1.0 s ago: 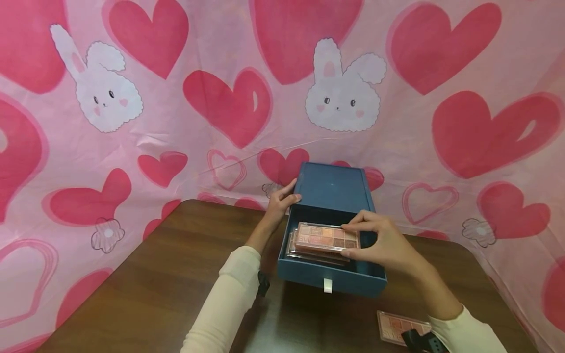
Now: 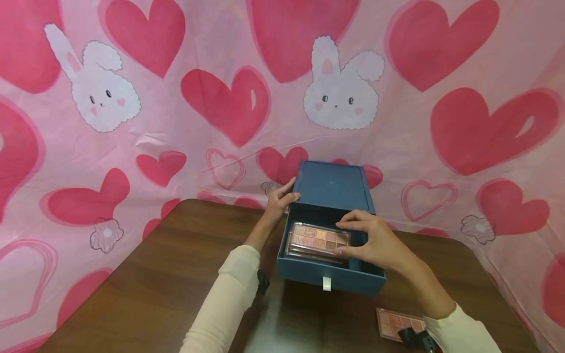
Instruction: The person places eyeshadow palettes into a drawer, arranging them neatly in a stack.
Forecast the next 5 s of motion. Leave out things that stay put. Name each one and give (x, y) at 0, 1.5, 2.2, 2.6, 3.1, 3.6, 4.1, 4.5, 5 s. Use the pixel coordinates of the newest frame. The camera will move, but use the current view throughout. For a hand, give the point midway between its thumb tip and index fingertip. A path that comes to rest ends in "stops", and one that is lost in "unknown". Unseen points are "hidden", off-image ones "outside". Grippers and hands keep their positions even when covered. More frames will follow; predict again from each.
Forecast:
beige eyeshadow palette with lettered lid: (407, 329) (407, 329) (407, 329) (407, 329) (408, 327) (407, 326) (408, 320) (411, 313) (418, 295)
right hand: (338, 241) (405, 303) (427, 335) (426, 339) (428, 337) (429, 336) (430, 330) (433, 323) (441, 309)

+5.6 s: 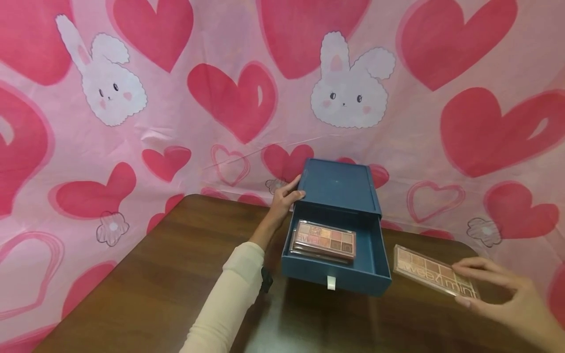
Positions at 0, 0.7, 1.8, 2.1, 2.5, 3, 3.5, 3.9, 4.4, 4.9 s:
beige eyeshadow palette with lettered lid: (435, 274) (401, 251) (333, 235) (330, 235) stops
right hand: (461, 288) (423, 263) (350, 241) (346, 241) (348, 237) (375, 253) (352, 308) (332, 307) (319, 283) (320, 270)

